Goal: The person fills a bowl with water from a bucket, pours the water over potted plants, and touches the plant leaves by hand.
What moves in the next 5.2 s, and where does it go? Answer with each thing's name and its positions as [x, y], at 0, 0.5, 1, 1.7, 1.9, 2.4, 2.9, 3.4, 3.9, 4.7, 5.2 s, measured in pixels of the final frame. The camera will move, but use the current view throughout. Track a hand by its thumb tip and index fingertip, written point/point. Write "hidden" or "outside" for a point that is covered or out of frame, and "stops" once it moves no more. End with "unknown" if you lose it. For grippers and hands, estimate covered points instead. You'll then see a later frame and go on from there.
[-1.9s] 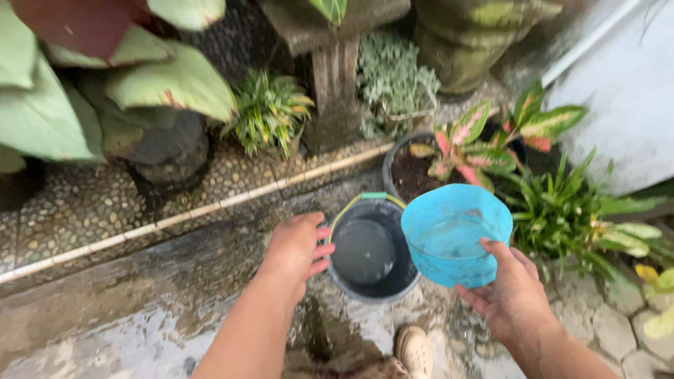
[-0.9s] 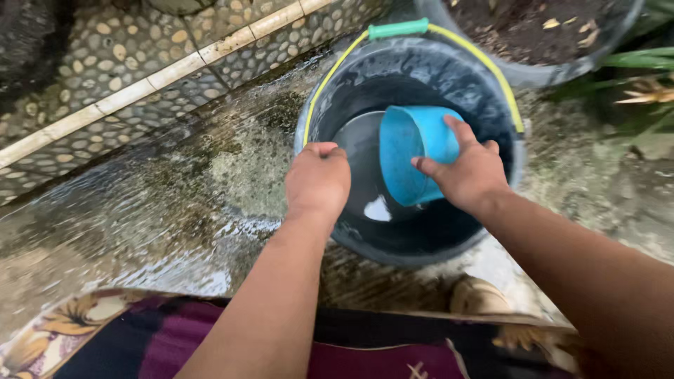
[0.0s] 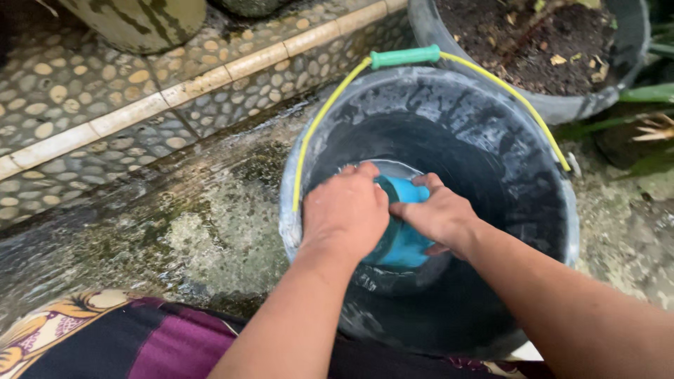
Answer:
blue plastic bowl: [400, 223] [406, 197] outside hidden hidden hidden hidden hidden hidden hidden hidden
dark bucket with yellow handle: [430, 211] [540, 134] [540, 134] [540, 134] [540, 134] [540, 134] hidden hidden hidden hidden hidden
left hand: [376, 189]/[369, 174] [383, 134]/[370, 96] outside/[459, 33] unknown
right hand: [389, 211]/[415, 179] [450, 214]/[437, 187] unknown

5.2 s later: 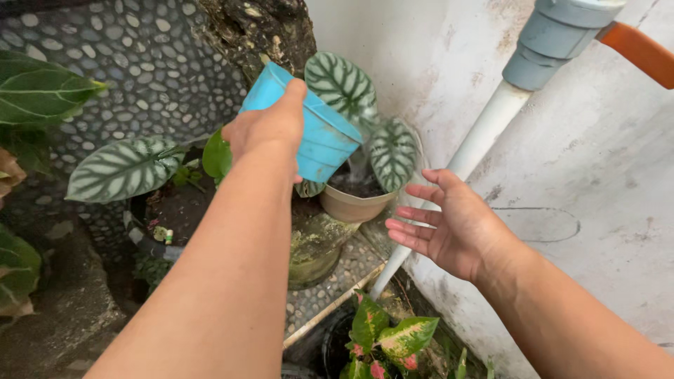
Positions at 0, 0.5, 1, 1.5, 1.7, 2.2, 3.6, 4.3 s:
blue plastic bowl: [307, 124] [297, 168] [330, 198] [350, 191] [330, 194] [183, 270] outside outside
left hand: [301, 88]/[250, 139] [269, 132]/[262, 171] [303, 162]/[296, 201] [320, 157]/[323, 186] [290, 170]/[302, 195] [99, 273]/[151, 280] outside outside
right hand: [428, 173]/[406, 191] [407, 204]/[388, 221] [385, 186]/[376, 204] [391, 176]/[387, 187] [370, 182]/[366, 195] [220, 257]/[239, 238] unknown

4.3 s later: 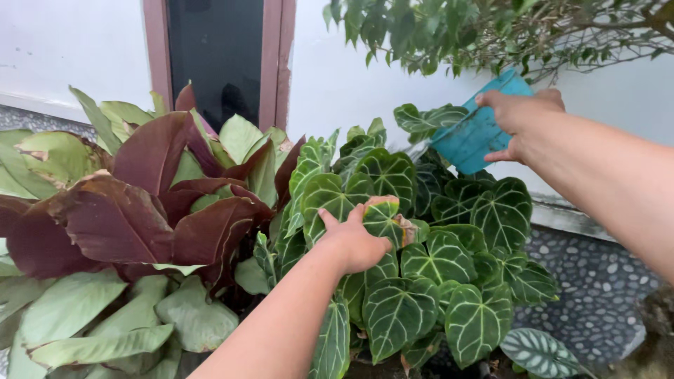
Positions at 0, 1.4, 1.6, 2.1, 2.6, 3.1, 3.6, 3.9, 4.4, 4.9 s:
blue plastic bowl: [479, 124] [525, 142] [521, 133] [628, 326] outside outside hidden hidden outside outside
left hand: [388, 246]/[382, 223] [391, 269]/[365, 228] [391, 272]/[365, 227] [369, 359]/[343, 307] outside outside outside outside outside outside
right hand: [479, 101]/[524, 101] [503, 170]/[571, 99] [505, 193]/[538, 113] outside/[672, 327] outside unknown

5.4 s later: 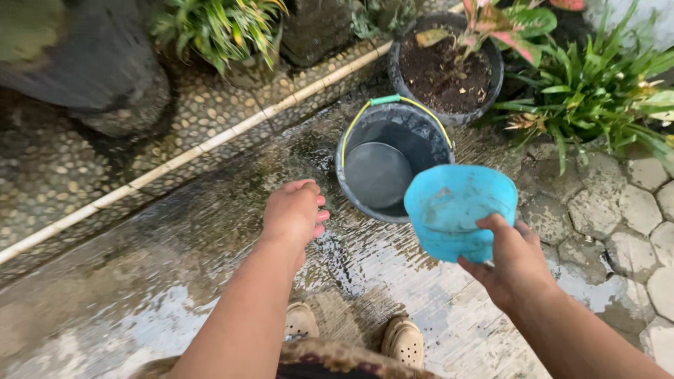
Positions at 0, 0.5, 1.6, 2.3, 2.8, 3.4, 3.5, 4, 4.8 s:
blue plastic bowl: [459, 212] [394, 174] [370, 195] [375, 174] [389, 128] [459, 57] [484, 16] hidden hidden
dark bucket with yellow handle: [392, 161] [392, 161] [380, 179] [380, 185] [398, 172] stops
left hand: [313, 188]/[315, 185] [338, 173]/[325, 160] [339, 175]/[329, 152] [337, 173]/[331, 149] [319, 162]/[295, 139] [214, 123]/[150, 88] [174, 68]/[94, 31] unknown
right hand: [482, 224]/[509, 221] [396, 186]/[421, 158] [368, 206]/[386, 178] [389, 194]/[387, 191] [407, 159]/[400, 153] [524, 108]/[480, 114] [597, 62]/[515, 88] unknown

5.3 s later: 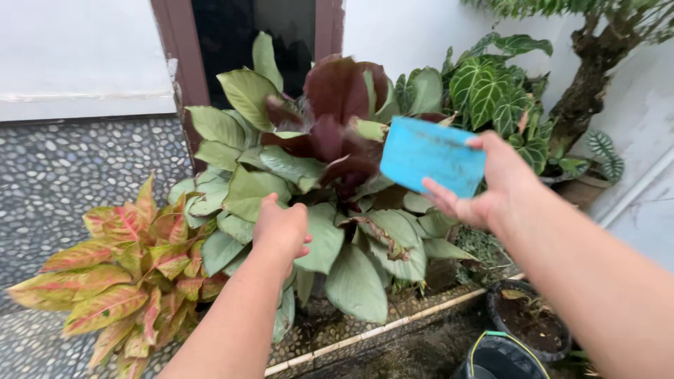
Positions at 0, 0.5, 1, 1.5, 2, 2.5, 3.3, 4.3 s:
blue plastic bowl: [433, 157] [471, 248] [456, 163] [512, 244] [477, 99] [473, 209] outside outside
left hand: [300, 212]/[273, 196] [333, 212]/[310, 200] [344, 200]/[318, 188] [358, 204]/[333, 192] [340, 212]/[315, 201] [345, 247]/[335, 242] [408, 325]/[407, 317] outside
right hand: [468, 143]/[459, 167] [484, 221]/[490, 240] [477, 143]/[477, 159] [510, 222]/[537, 233] [455, 136]/[493, 66] [512, 199]/[493, 207] outside outside

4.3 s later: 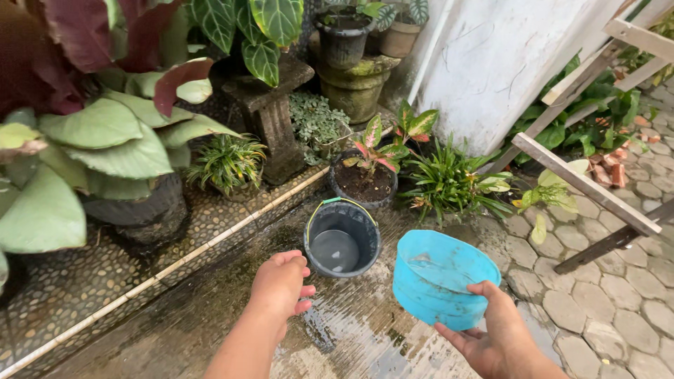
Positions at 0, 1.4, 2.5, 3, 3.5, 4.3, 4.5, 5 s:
blue plastic bowl: [444, 279] [369, 255] [399, 254] [376, 279] [359, 274] [359, 279] stops
dark bucket with yellow handle: [341, 239] [341, 239] [338, 259] [335, 259] [323, 254] stops
left hand: [300, 261]/[301, 257] [311, 248]/[297, 245] [308, 252]/[306, 255] [315, 244]/[313, 246] [307, 235]/[305, 235] [321, 240]/[320, 231] stops
right hand: [471, 288]/[475, 296] [372, 263]/[390, 254] [394, 265]/[420, 261] [376, 284]/[391, 276] [362, 279]/[373, 270] [365, 281]/[372, 273] stops

